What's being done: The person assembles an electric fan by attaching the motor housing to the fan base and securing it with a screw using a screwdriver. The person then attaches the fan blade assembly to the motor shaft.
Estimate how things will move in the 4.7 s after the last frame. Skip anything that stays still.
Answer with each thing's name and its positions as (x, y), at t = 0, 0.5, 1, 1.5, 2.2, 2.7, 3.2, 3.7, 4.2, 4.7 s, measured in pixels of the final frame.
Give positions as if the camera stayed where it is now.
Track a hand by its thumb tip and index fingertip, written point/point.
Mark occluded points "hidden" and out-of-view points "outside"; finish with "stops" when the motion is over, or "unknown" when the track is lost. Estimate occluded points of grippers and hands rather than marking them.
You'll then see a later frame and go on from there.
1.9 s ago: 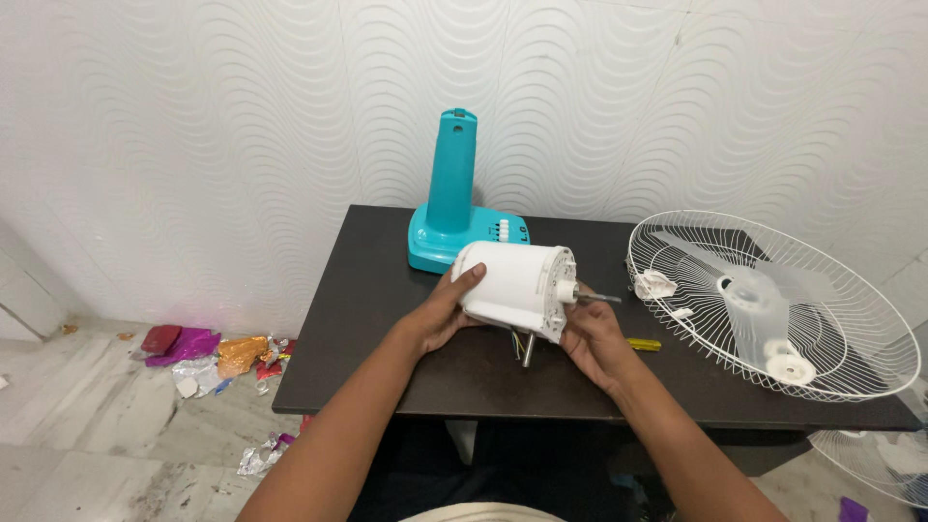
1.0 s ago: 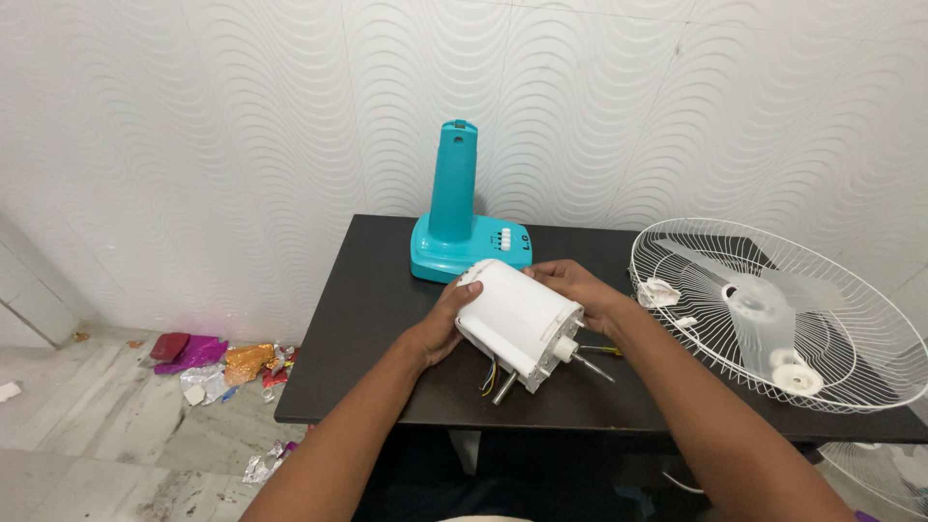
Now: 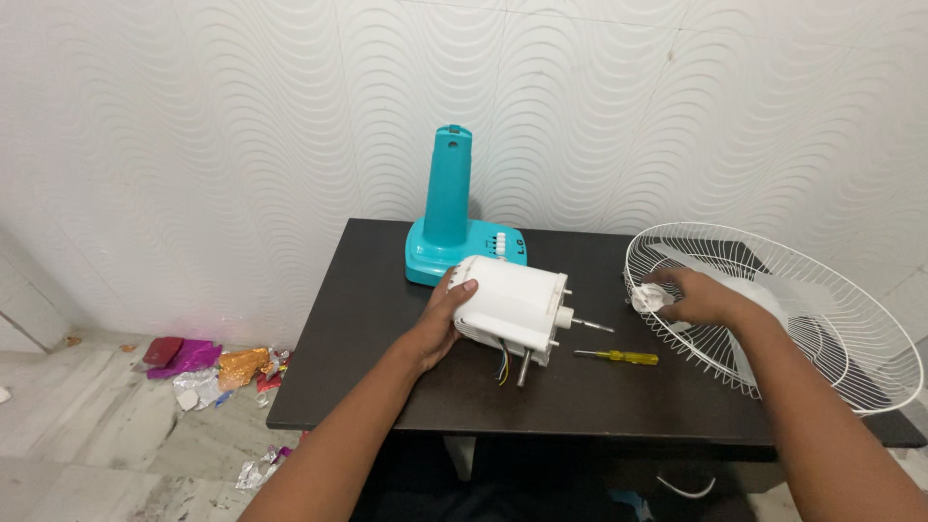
white fan motor housing: (508, 304) (490, 282) (469, 263) (461, 255) (461, 253) (478, 259) (479, 262) (500, 265) (477, 284) (400, 274)
white plastic neck bracket: (650, 297) (663, 270) (577, 302) (537, 313) (526, 314) (514, 307) (515, 305) (552, 293) (533, 282) (436, 241)
left hand: (472, 283)/(470, 264) (453, 267)/(447, 257) (430, 260)/(432, 247) (428, 258)/(416, 253) (435, 259)/(414, 255) (457, 269)/(429, 251) (452, 263)/(429, 252) (458, 283)/(454, 261) (460, 294)/(428, 255) (364, 285)/(397, 280)
right hand: (659, 315)/(643, 280) (675, 273)/(678, 266) (586, 288)/(570, 286) (542, 317)/(561, 290) (532, 308)/(539, 298) (531, 297)/(533, 298) (533, 297)/(533, 299) (558, 283)/(563, 275) (535, 274)/(539, 262) (470, 223)/(502, 184)

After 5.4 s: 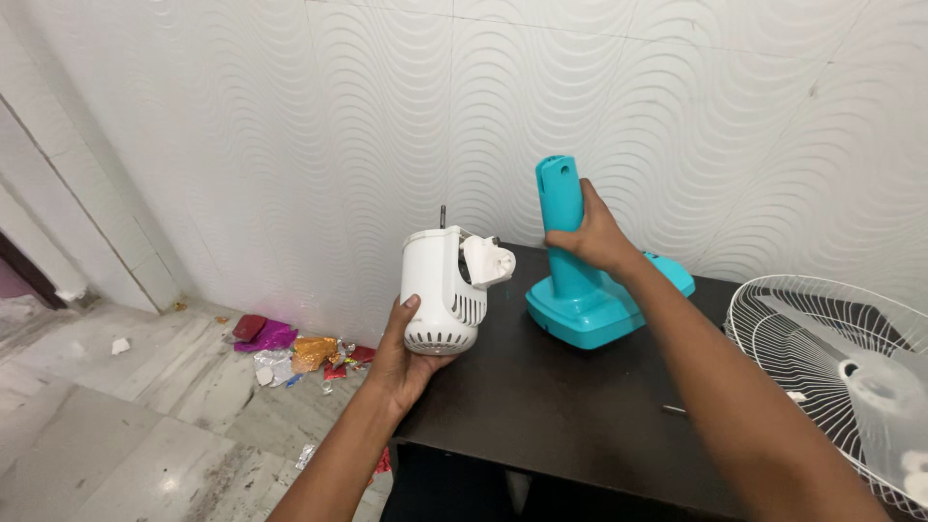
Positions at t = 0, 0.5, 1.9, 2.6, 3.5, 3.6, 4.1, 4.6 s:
white fan motor housing: (441, 290) (445, 282) (464, 276) (466, 273) (470, 291) stops
teal fan base: (583, 276) (675, 280) (692, 305) (717, 310) (694, 304) (688, 301) (692, 309) (693, 309)
white plastic neck bracket: (487, 261) (505, 265) (544, 302) (544, 307) (529, 274) stops
left hand: (413, 295)/(424, 284) (439, 279)/(417, 268) (543, 326)/(559, 272) (519, 321)/(551, 288) (507, 301)/(531, 259) (507, 303)/(530, 261) (504, 304)/(540, 245) (506, 303)/(539, 242)
right hand: (552, 241)/(571, 189) (605, 309)/(566, 267) (607, 335)/(589, 296) (612, 331)/(609, 300) (595, 310)/(591, 272) (591, 312)/(589, 282) (596, 306)/(587, 272) (599, 315)/(578, 262)

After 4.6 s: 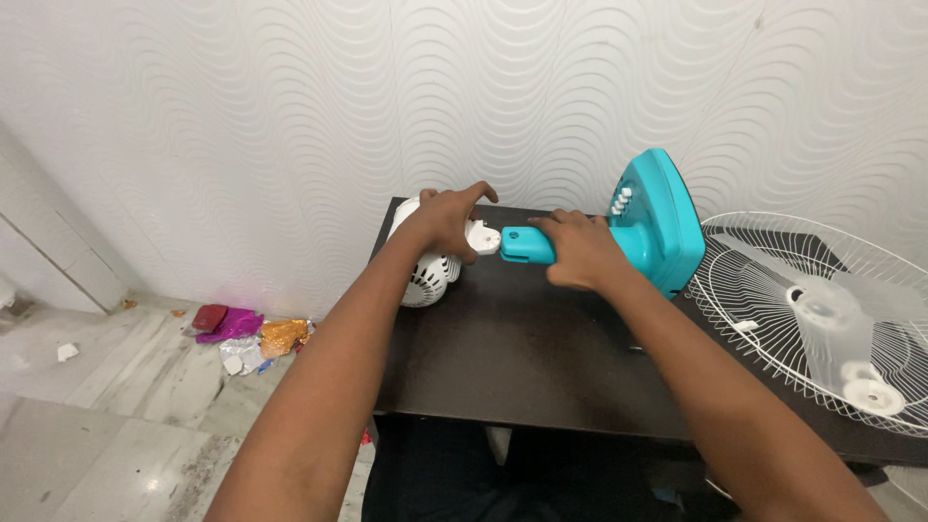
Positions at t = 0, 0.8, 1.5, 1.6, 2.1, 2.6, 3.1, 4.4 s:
white fan motor housing: (423, 258) (424, 259) (423, 256) (422, 257) (423, 265) (419, 277) (423, 282) (425, 286)
teal fan base: (634, 244) (628, 251) (616, 255) (616, 255) (621, 256) (625, 253) (627, 261) (627, 267)
white plastic neck bracket: (483, 239) (481, 240) (481, 244) (481, 243) (483, 250) hidden hidden (483, 272)
left hand: (465, 267)/(492, 203) (465, 268)/(491, 203) (472, 276)/(501, 208) (471, 277)/(500, 209) (477, 284)/(499, 213) (487, 270)/(498, 217) (496, 278)/(504, 241) (476, 255)/(481, 223)
right hand: (556, 269)/(532, 219) (537, 267)/(516, 215) (535, 257)/(511, 225) (532, 257)/(514, 224) (505, 282)/(516, 235) (511, 286)/(522, 234) (519, 300)/(521, 254) (521, 298)/(520, 256)

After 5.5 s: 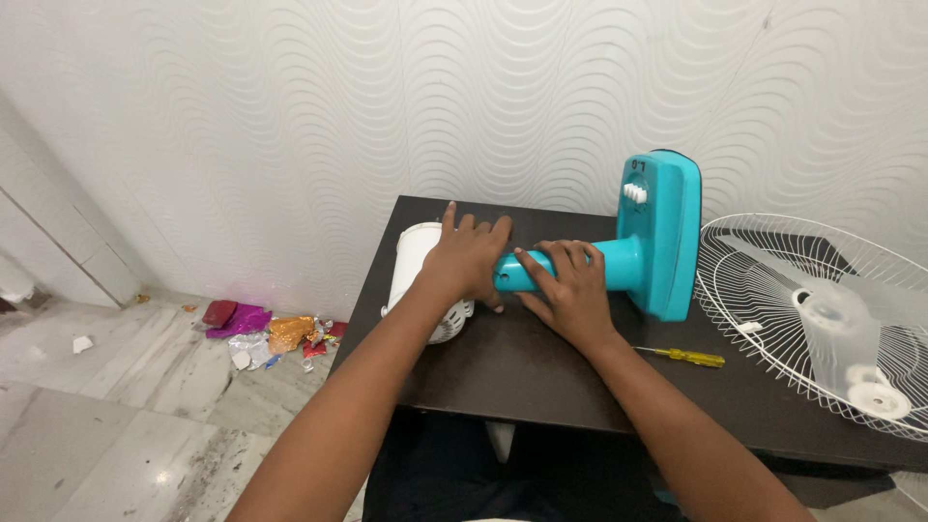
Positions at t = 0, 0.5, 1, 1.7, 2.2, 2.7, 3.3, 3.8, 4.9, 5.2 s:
left hand: (495, 313)/(504, 227) (492, 309)/(500, 241) (494, 303)/(500, 236) (502, 240)/(490, 251) (494, 249)/(502, 238) (507, 266)/(493, 249) (508, 286)/(493, 253) stops
right hand: (523, 295)/(518, 251) (525, 295)/(521, 249) (526, 295)/(521, 254) (523, 291)/(525, 250) (523, 291)/(521, 250) (521, 291)/(519, 249) (518, 294)/(514, 251) (586, 307)/(598, 273) (713, 306)/(707, 282) (695, 278)/(705, 265)

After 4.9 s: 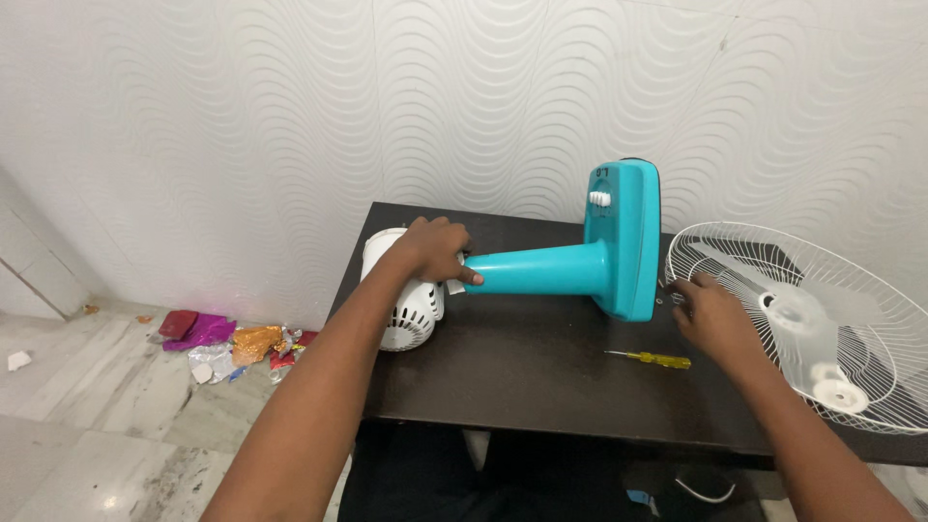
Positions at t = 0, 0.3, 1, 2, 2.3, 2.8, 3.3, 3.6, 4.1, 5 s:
small metal screw: hidden hidden hidden (550, 306) (544, 296) (478, 278) (471, 272) (471, 275) (471, 280) hidden
left hand: (480, 288)/(464, 260) (478, 287)/(463, 262) (478, 288)/(461, 262) (488, 265)/(462, 266) (486, 267)/(461, 265) (485, 267)/(456, 266) (477, 249)/(458, 258) (484, 257)/(458, 261) (480, 265)/(460, 264) (471, 294)/(457, 271)
right hand: (675, 308)/(669, 286) (659, 281)/(667, 269) (641, 250)/(654, 245) (550, 306)/(547, 305) (539, 302)/(540, 295) (480, 283)/(487, 276) (475, 280)/(469, 267) (477, 290)/(472, 279) (511, 302)/(499, 260) (643, 318)/(634, 312)

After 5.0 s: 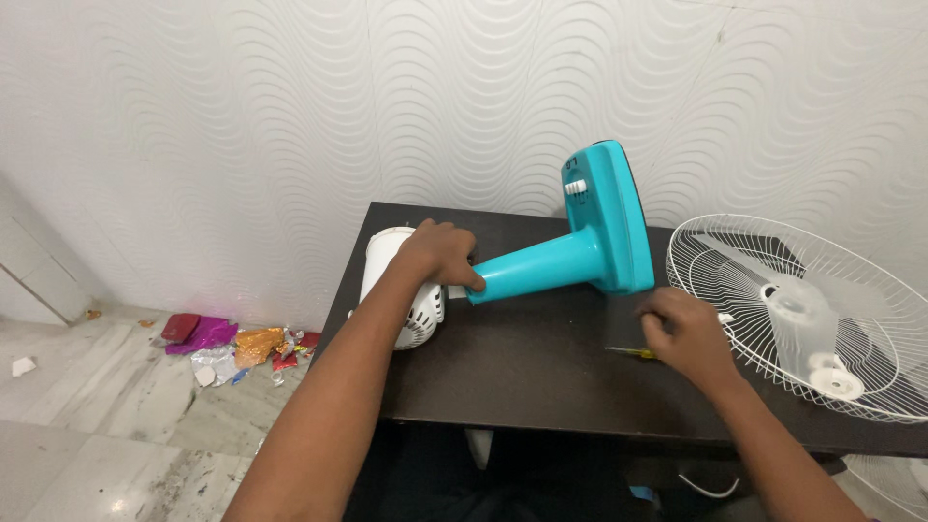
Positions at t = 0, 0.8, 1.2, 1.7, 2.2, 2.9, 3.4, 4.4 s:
white fan motor housing: (402, 287) (405, 288) (405, 289) (403, 290) (403, 285) (405, 277) (402, 282) (418, 249)
teal fan base: (583, 252) (587, 251) (586, 252) (572, 241) (571, 237) (598, 266) (595, 276) (602, 226)
white plastic neck bracket: (457, 291) (459, 290) (459, 291) (463, 292) (466, 288) (461, 272) (456, 274) (469, 252)
left hand: (475, 293)/(460, 270) (478, 292)/(466, 269) (477, 291)/(465, 271) (483, 286)/(463, 272) (485, 278)/(464, 270) (448, 338)/(453, 286) (456, 332)/(436, 256) (417, 292)/(412, 215)
right hand: (648, 314)/(639, 308) (680, 299)/(675, 293) (676, 305)/(669, 296) (668, 264)/(664, 279) (605, 242)/(637, 226) (620, 264)/(661, 273) (607, 264)/(669, 223) (509, 274)/(486, 233)

